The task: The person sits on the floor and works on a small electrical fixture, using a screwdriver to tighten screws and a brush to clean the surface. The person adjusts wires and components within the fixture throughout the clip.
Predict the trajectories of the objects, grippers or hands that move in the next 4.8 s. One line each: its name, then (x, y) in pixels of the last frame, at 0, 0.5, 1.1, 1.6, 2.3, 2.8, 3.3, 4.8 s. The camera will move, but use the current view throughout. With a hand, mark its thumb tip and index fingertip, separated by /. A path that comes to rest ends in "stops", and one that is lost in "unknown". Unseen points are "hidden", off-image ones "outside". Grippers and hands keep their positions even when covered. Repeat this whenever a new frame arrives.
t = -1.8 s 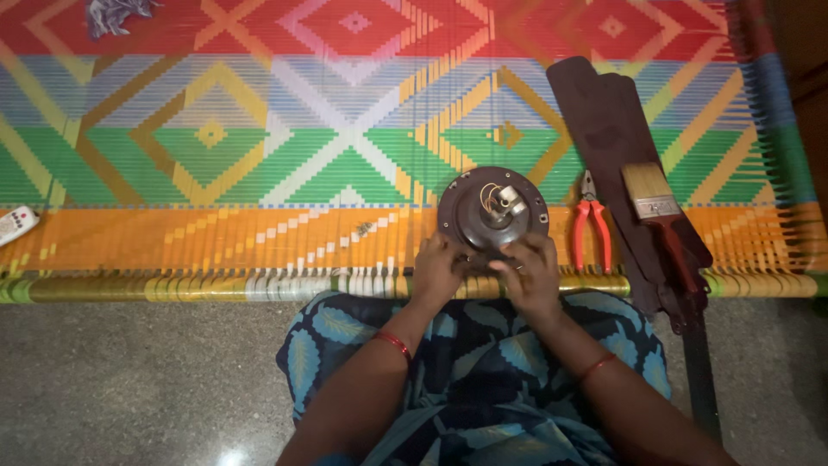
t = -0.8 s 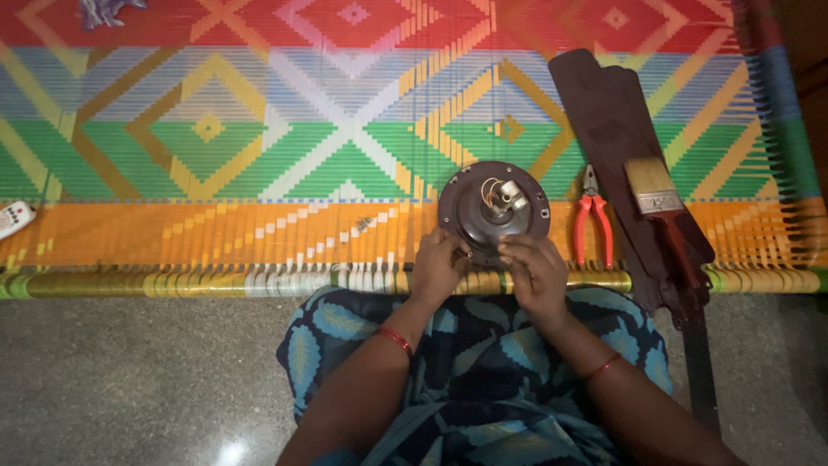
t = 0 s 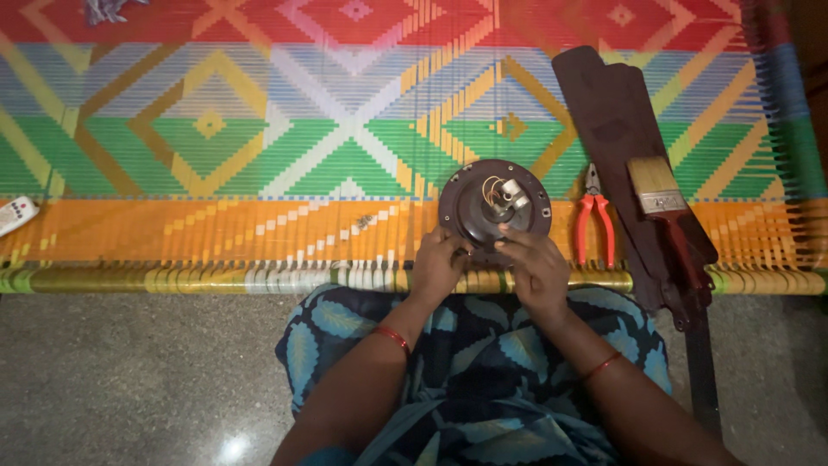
black-handled screwdriver: (497, 256) (495, 256) (492, 256) (491, 255) (492, 257) (491, 258) (491, 259) (560, 229)
left hand: (464, 258)/(467, 247) (462, 258)/(469, 248) (466, 259)/(467, 247) (463, 257)/(470, 245) (464, 257)/(467, 244) (465, 259)/(467, 246) (463, 255)/(471, 244) (346, 216)/(349, 217)
right hand: (517, 256)/(502, 243) (510, 256)/(500, 249) (502, 260)/(494, 249) (491, 260)/(492, 251) (491, 263)/(491, 258) (511, 261)/(497, 251) (497, 257)/(497, 246) (595, 207)/(598, 201)

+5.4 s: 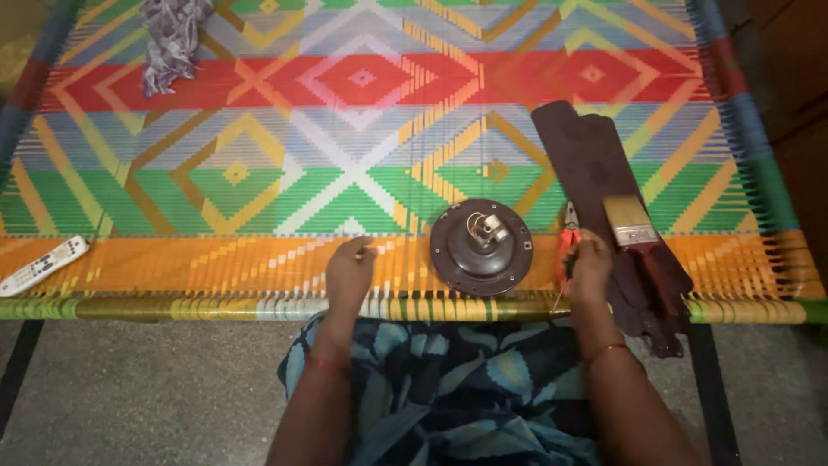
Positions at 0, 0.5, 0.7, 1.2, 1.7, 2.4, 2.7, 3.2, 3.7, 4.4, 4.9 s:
black-handled screwdriver: (568, 273) (540, 271) (522, 269) stops
paintbrush with red handle: (639, 245) (639, 245) (639, 245) (632, 239) (624, 232) (476, 267) (450, 281) (484, 278) (522, 260) (554, 259) (444, 273)
left hand: (373, 246)/(370, 237) (526, 438)/(565, 415) (548, 452)/(581, 431) (556, 463)/(582, 448) (417, 317)/(435, 307) (450, 276)/(466, 275) (453, 287)/(463, 295) (450, 287)/(457, 278) (446, 280)/(439, 260) (429, 256)/(429, 245) (416, 251)/(428, 241)
right hand: (583, 234)/(578, 233) (533, 250)/(538, 236) (522, 250)/(539, 232) (605, 241)/(619, 228) (623, 249)/(639, 238) (511, 311)/(506, 285) (479, 332)/(452, 306) (511, 305)/(503, 291) (539, 293)/(527, 286) (570, 272)/(570, 262) (474, 271)/(473, 263)

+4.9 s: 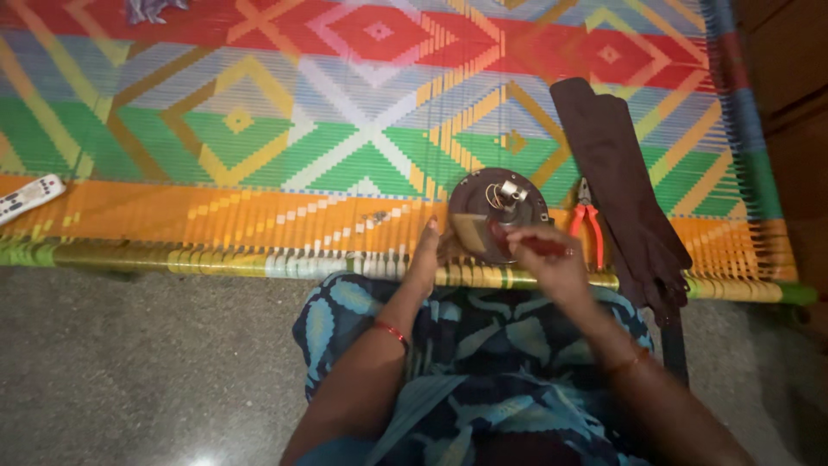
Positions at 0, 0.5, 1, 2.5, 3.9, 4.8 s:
paintbrush with red handle: (505, 239) (482, 199) (501, 158) (577, 168) (532, 216) (513, 237)
left hand: (431, 226)/(437, 218) (436, 223)/(437, 216) (448, 222)/(439, 211) stops
right hand: (513, 244)/(512, 236) (484, 193)/(484, 186) (507, 149)/(513, 146) (586, 162)/(584, 163) (559, 212)/(557, 210) (535, 240)/(533, 231)

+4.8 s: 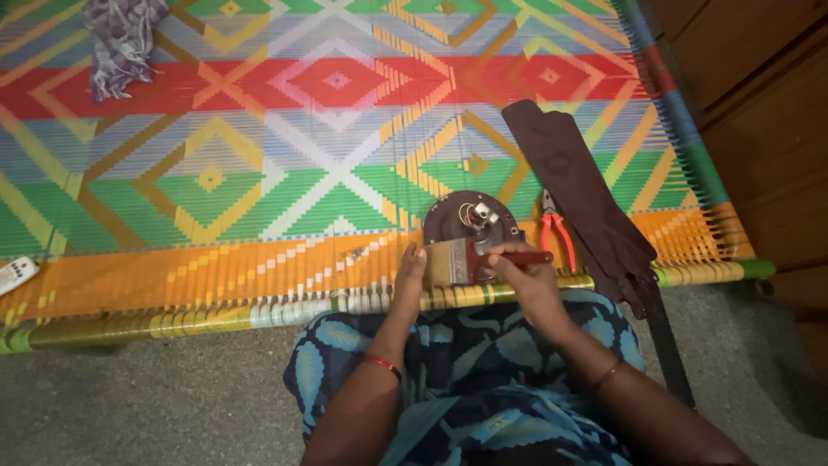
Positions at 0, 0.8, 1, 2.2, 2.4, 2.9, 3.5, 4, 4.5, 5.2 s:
paintbrush with red handle: (476, 261) (467, 281) (449, 273) (482, 167) (500, 181) (601, 218) (587, 226) (580, 230) stops
left hand: (421, 251)/(413, 242) (421, 248)/(428, 244) (414, 249)/(413, 240) (414, 247)/(421, 250) (413, 247)/(420, 251) (417, 251)/(420, 247) (423, 257)/(420, 248) (424, 263)/(424, 253) (426, 268)/(425, 257) (447, 295)/(437, 265)
right hand: (497, 261)/(494, 253) (468, 319)/(457, 301) (452, 286)/(448, 276) (491, 151)/(500, 147) (506, 163)/(515, 160) (600, 208)/(585, 204) (584, 249)/(574, 236) (474, 252)/(497, 232) (491, 247)/(505, 225) (521, 264)/(528, 257)

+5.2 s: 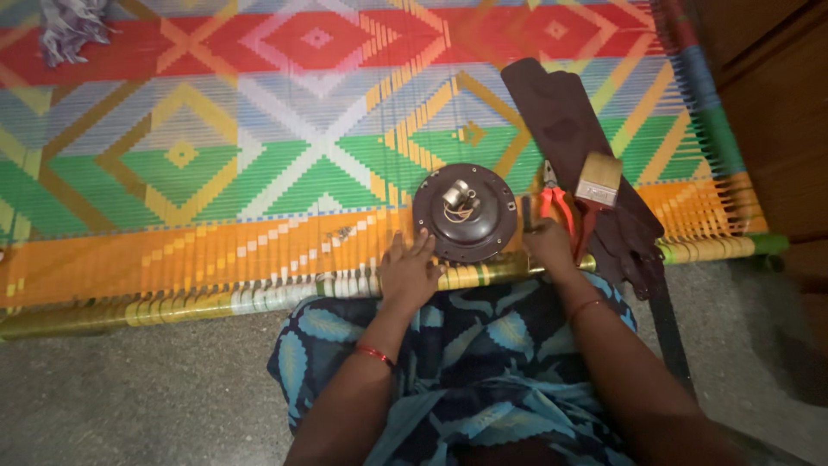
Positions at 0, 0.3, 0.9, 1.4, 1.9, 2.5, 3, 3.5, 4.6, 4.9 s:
round dark brown fan motor: (464, 212) (464, 210) (459, 214) (461, 216) (457, 212) (451, 215) (443, 243) stops
black-handled screwdriver: (528, 225) (534, 216) (517, 217) (516, 216) (524, 208) (508, 207) (501, 227) (506, 233) (521, 229) (480, 252)
left hand: (442, 270)/(432, 238) (436, 265)/(430, 235) (448, 252)/(438, 219) (451, 227)/(450, 191) (464, 206)/(467, 190) (414, 219)/(406, 224) (404, 250)/(399, 260) (406, 250)/(396, 260) (440, 234)/(438, 216) (443, 234)/(439, 214)
right hand: (524, 233)/(532, 225) (529, 219)/(529, 209) (508, 216)/(503, 221) (510, 213)/(500, 208) (514, 205)/(508, 207) (500, 206)/(501, 213) (495, 232)/(498, 239) (497, 237)/(501, 247) (513, 240)/(519, 241) (476, 287)/(470, 248)

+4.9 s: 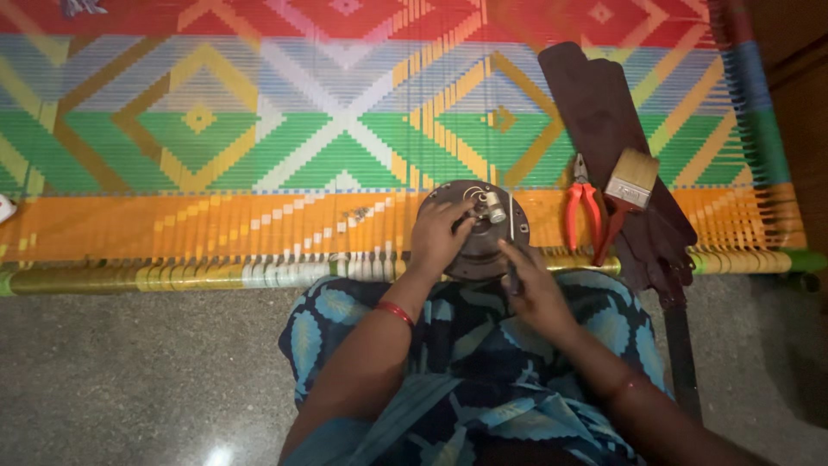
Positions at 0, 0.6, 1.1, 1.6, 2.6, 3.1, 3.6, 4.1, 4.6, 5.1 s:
black-handled screwdriver: (512, 246) (506, 244) (503, 240) (502, 239) (498, 245) (496, 239) stops
right hand: (503, 281)/(501, 241) (512, 267)/(512, 245) (512, 264)/(509, 238) (511, 264)/(508, 237) (504, 256)/(495, 241) (502, 255)/(496, 234) (495, 247)/(487, 234) (508, 260)/(498, 229) (499, 241)/(484, 242) (495, 239)/(479, 242)

